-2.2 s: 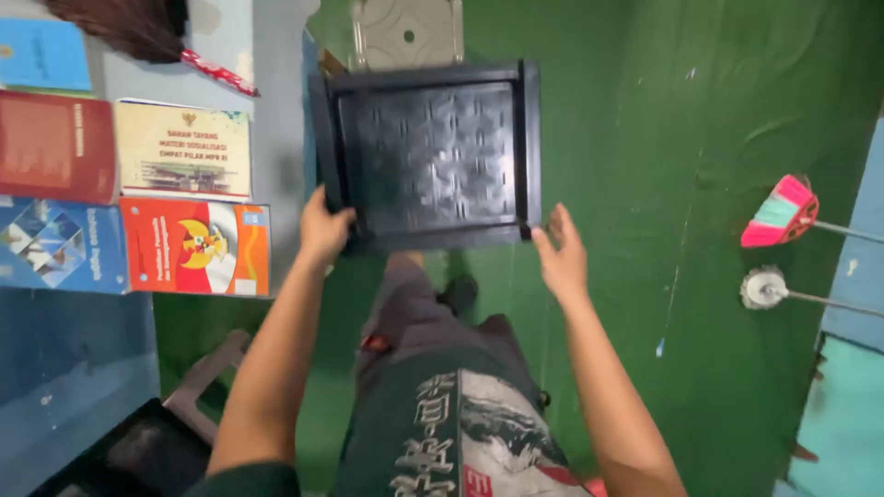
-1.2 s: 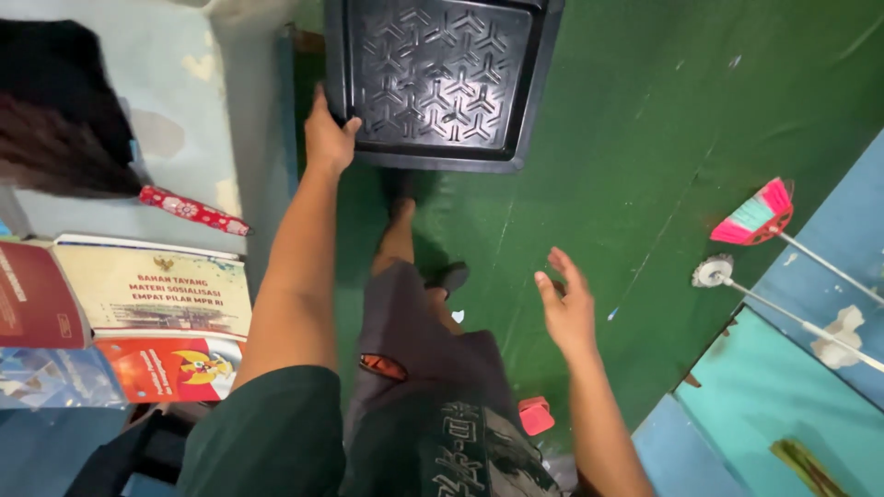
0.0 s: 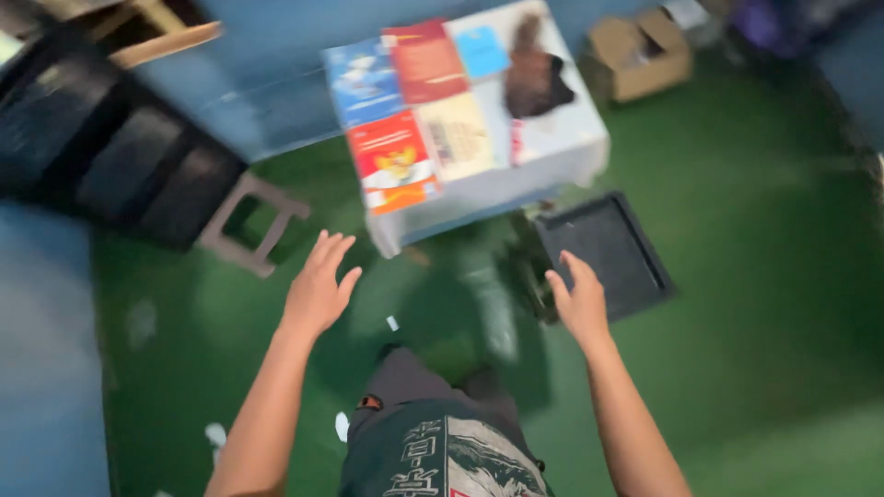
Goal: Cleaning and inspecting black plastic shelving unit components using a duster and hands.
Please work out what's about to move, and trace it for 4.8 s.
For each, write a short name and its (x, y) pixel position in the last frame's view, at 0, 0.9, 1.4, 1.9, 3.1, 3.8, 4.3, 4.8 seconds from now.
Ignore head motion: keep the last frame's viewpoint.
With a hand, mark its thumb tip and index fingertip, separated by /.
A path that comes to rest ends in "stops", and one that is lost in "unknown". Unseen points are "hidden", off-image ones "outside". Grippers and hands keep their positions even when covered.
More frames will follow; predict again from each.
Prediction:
black perforated side panel: hidden (17, 285) (17, 285) (17, 285) (46, 240) (59, 237) (22, 250) outside
left hand: (356, 271)/(347, 238) outside outside outside outside outside outside outside
right hand: (551, 274)/(565, 254) (26, 442)/outside (50, 406)/(28, 356) (100, 311)/(101, 275) (135, 309)/(144, 280) (141, 294)/(154, 287) (124, 289)/(131, 273) (99, 292)/(108, 272)

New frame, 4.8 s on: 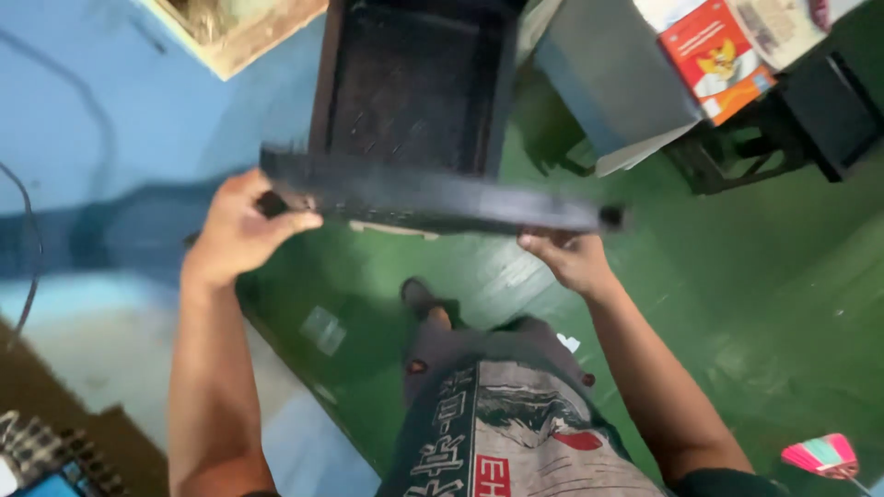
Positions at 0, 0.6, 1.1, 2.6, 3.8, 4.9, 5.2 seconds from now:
black perforated side panel: (442, 197) (682, 196) (855, 284) outside (813, 175) (852, 64) (852, 64)
left hand: (311, 223)/(306, 194) (562, 214)/(561, 194) (749, 268)/(746, 241) (842, 163)/(854, 157) (748, 240)/(727, 234) (712, 260)/(692, 245) (696, 299)/(675, 284)
right hand: (523, 242)/(531, 216) (681, 296)/(678, 269) (820, 369)/(789, 340) (876, 293)/(863, 296) (782, 248)/(774, 247) (753, 231)/(750, 210) (774, 200)/(764, 179)

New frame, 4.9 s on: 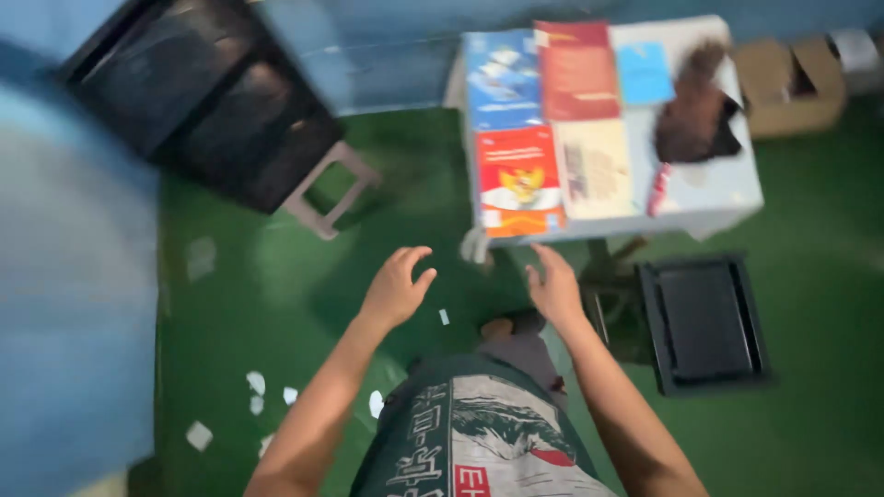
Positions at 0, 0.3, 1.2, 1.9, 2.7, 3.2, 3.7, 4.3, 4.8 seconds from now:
left hand: (433, 275)/(428, 254) (309, 289)/(290, 266) (223, 346)/(185, 330) (140, 179)/(107, 149) outside outside outside outside outside
right hand: (529, 270)/(535, 248) (456, 224)/(447, 195) (337, 166)/(302, 136) (315, 7)/outside outside outside outside outside outside

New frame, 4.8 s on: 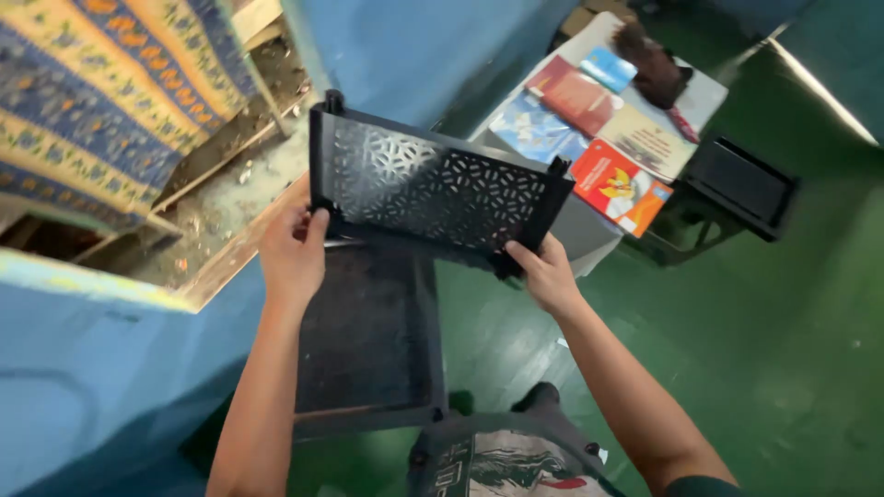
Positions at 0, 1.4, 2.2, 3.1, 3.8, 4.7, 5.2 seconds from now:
black perforated side panel: (435, 186) (880, 432) outside (791, 246) (726, 254) (784, 221) (784, 221)
left hand: (321, 211)/(313, 211) (785, 383)/(781, 359) (787, 312)/(787, 293) (741, 328)/(715, 316) (760, 334)/(730, 321) outside outside
right hand: (509, 245)/(505, 237) (861, 450)/(833, 425) outside/(873, 421) (792, 297)/(794, 291) (730, 309)/(735, 306) (734, 361)/(720, 338) outside

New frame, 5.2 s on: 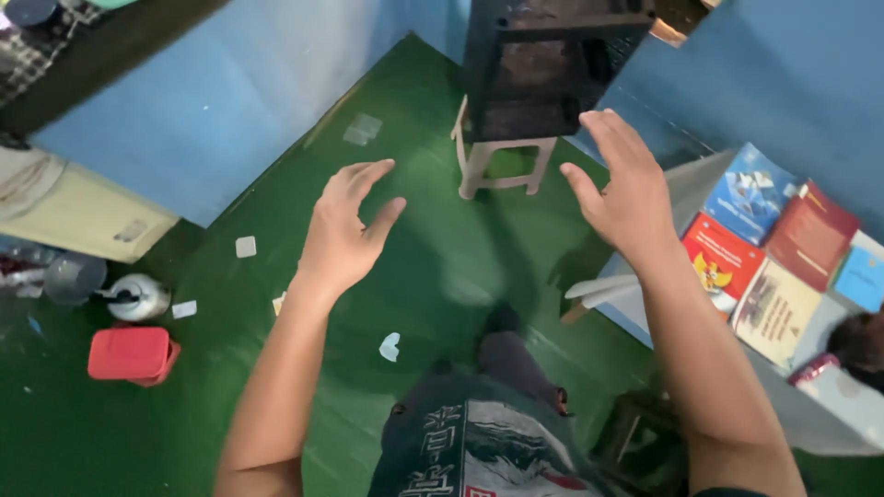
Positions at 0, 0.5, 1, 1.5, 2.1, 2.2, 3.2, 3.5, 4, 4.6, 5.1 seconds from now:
left hand: (400, 204)/(389, 163) (358, 186)/(346, 147) (405, 85)/(405, 43) (485, 36)/outside (510, 79)/(529, 82) (505, 83)/(519, 87) outside outside outside outside outside
right hand: (569, 167)/(588, 116) (535, 134)/(554, 87) (533, 90)/(555, 52) (509, 88)/(527, 64) (495, 96)/(506, 92) (497, 93)/(504, 92) outside outside outside outside outside

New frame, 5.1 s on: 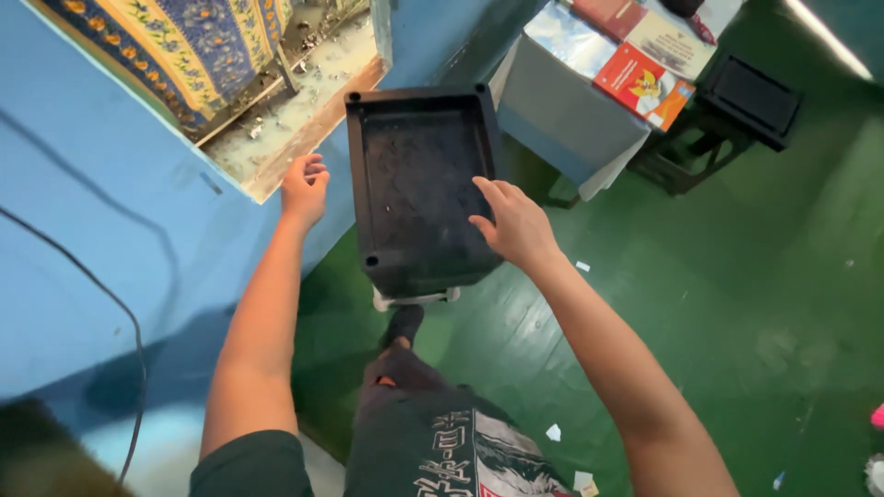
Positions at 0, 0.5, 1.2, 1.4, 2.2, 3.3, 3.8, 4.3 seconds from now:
black plastic shelf tray: (425, 177) (425, 177) (429, 177) (430, 175) (444, 187) (449, 189) (458, 186) (464, 200)
left hand: (327, 173)/(320, 158) (364, 155)/(359, 129) (367, 140)/(372, 128) (373, 136)/(376, 129) (473, 123)/(487, 97) (494, 119)/(511, 110) (413, 171)/(378, 132) (391, 238)/(374, 233)
right hand: (473, 221)/(478, 178) (393, 139)/(375, 95) (385, 128)/(370, 118) (385, 128)/(367, 113) (520, 156)/(513, 126) (527, 194)/(519, 213) (516, 230)/(528, 226) (517, 224)/(533, 233)

